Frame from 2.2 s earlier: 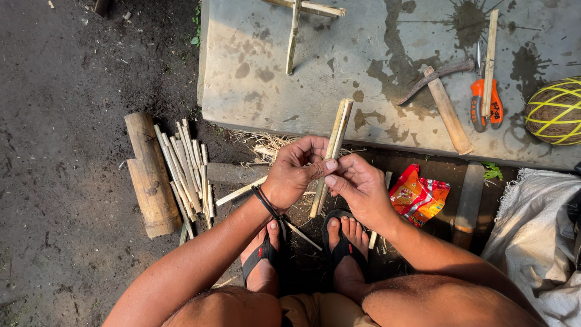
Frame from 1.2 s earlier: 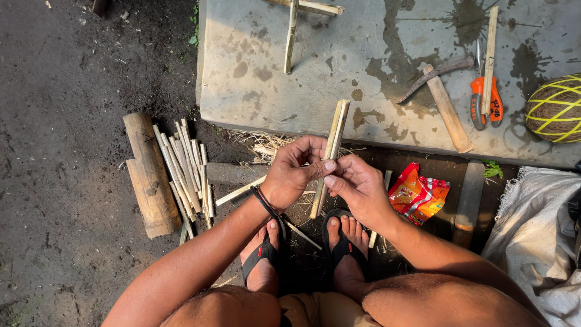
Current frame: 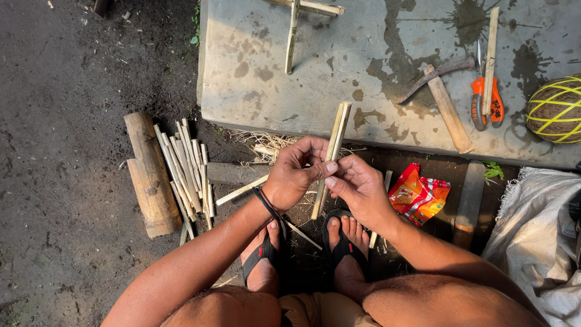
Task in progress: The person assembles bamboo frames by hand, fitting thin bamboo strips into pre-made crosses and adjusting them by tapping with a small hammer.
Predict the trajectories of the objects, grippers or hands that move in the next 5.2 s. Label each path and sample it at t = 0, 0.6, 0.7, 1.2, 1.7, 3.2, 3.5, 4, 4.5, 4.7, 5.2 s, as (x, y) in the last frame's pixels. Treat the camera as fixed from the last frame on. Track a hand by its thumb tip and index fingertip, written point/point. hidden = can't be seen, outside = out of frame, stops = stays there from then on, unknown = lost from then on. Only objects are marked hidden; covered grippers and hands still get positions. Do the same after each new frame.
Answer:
pale bamboo strip: (329, 160) (329, 160) (329, 159) (325, 157) (325, 154) (328, 155) (328, 155) (340, 154) (333, 148) (333, 151) (343, 144)
greenish-brown bamboo strip: (333, 160) (333, 160) (334, 159) (335, 157) (333, 157) (332, 160) (332, 161) (331, 156) (326, 145) (325, 150) (332, 149)
left hand: (334, 167)/(334, 152) (334, 167)/(334, 152) (334, 167)/(334, 152) (329, 158)/(337, 150) (327, 159)/(333, 154) (331, 166)/(330, 164) (331, 166)/(330, 164) (335, 164)/(340, 143) (321, 162)/(338, 146) (322, 167)/(339, 152) (335, 156)/(344, 137)
right hand: (330, 180)/(332, 174) (329, 181)/(331, 174) (329, 181)/(332, 174) (331, 179)/(338, 173) (336, 176)/(337, 172) (338, 176)/(338, 171) (338, 177)/(339, 171) (343, 159)/(347, 151) (343, 145)/(341, 133) (342, 150)/(339, 138) (344, 150)/(341, 143)

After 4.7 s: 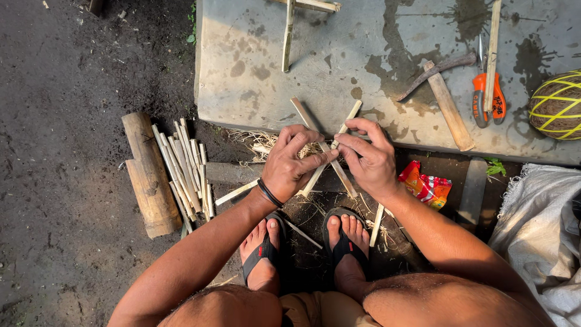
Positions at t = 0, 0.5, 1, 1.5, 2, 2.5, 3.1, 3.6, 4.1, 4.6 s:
pale bamboo strip: (332, 148) (342, 141) (327, 146) (327, 144) (328, 144) (329, 145) (331, 141) (332, 144) (331, 145) (354, 116)
greenish-brown bamboo strip: (325, 148) (331, 147) (338, 151) (336, 150) (334, 150) (334, 151) (336, 145) (336, 149) (334, 148) (340, 120)
left hand: (322, 165)/(338, 150) (334, 154)/(343, 135) (335, 161)/(337, 145) (333, 156)/(331, 150) (332, 156)/(329, 153) (333, 157)/(329, 154) (331, 156)/(336, 143) (331, 158)/(329, 147) (336, 158)/(327, 151) (347, 128)/(352, 105)
right hand: (342, 147)/(339, 135) (344, 148)/(341, 141) (344, 163)/(342, 157) (341, 163)/(340, 159) (339, 165)/(339, 162) (338, 165)/(338, 161) (339, 160)/(338, 157) (343, 161)/(337, 159) (340, 161)/(336, 161) (351, 119)/(355, 113)

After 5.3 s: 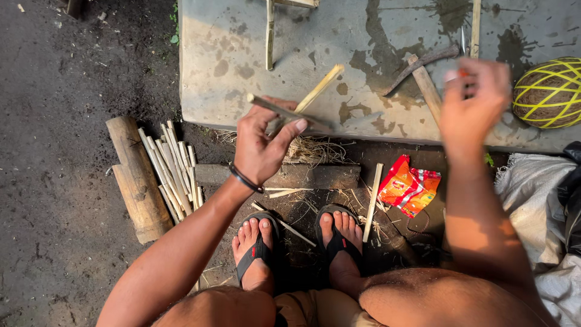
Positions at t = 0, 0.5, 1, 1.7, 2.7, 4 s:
pale bamboo strip: (300, 107) (297, 109) (318, 117) (328, 128) (388, 56) (386, 56)
greenish-brown bamboo strip: (290, 113) (291, 116) (296, 128) (310, 135) (371, 60) (367, 60)
long bamboo strip: (476, 32) (462, 45) (308, 147) (313, 139) (419, 53) (410, 33)
left hand: (305, 124)/(302, 111) (303, 123)/(297, 110) (308, 135)/(304, 114) (308, 140)/(314, 119) (371, 73)/(381, 57) (369, 62)/(375, 44)
right hand: (450, 80)/(458, 69) (461, 81)/(463, 69) (329, 173)/(326, 169) (327, 166)/(321, 167) (369, 99)/(376, 84) (362, 93)/(368, 102)

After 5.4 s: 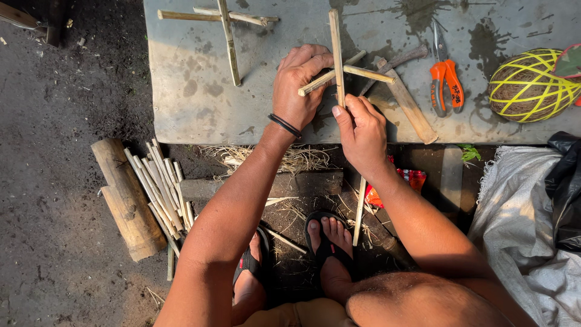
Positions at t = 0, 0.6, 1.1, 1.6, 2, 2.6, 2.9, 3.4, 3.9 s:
right hand: (337, 106)/(340, 97) (336, 106)/(337, 98) (336, 107)/(338, 102) (336, 107)/(339, 101) (336, 107)/(339, 103) (328, 115)/(331, 107) (326, 113)/(330, 110) (329, 112)/(330, 111) (334, 110)/(342, 115)

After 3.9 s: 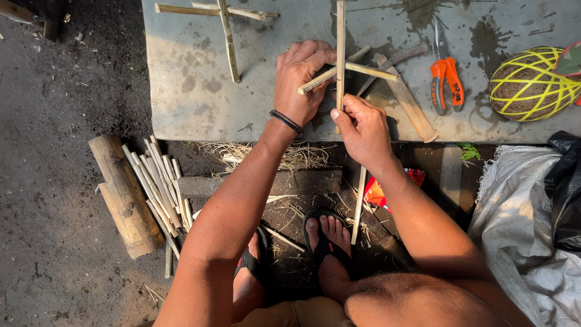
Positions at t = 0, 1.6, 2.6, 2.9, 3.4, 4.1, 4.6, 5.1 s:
pale bamboo strip: (350, 66) hidden (339, 81) (289, 149) (274, 183) (268, 182) (214, 164) (223, 127)
greenish-brown bamboo strip: (331, 72) hidden (335, 90) (281, 154) (268, 181) (267, 183) (203, 168) (231, 120)
long bamboo strip: (340, 65) (340, 67) (469, 34) (469, 39) stops
right hand: (335, 111)/(342, 115) (331, 117)/(336, 105) (466, 70)/(474, 59) (374, 136)/(372, 121) (289, 208)/(289, 209) (292, 200)/(288, 193) (386, 172)/(390, 166) (440, 195)/(441, 195)

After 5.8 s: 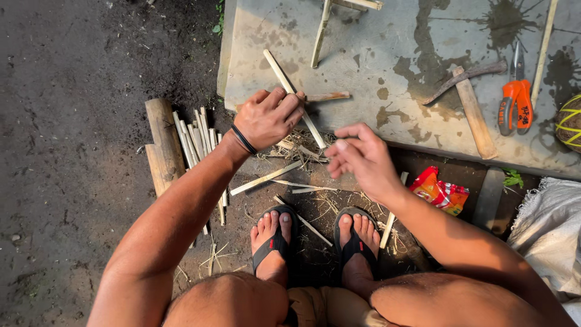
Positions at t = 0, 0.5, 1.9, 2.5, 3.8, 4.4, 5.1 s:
left hand: (290, 119)/(300, 104) (294, 117)/(301, 102) (289, 117)/(300, 103) (290, 114)/(302, 105) (291, 112)/(284, 89) (297, 113)/(291, 102) (303, 109)/(299, 104)
right hand: (341, 148)/(336, 142) (319, 142)/(321, 132) (466, 220)/(469, 223) (442, 215)/(443, 214) (314, 110)/(316, 107) (308, 105)/(308, 102) (315, 106)/(309, 99)

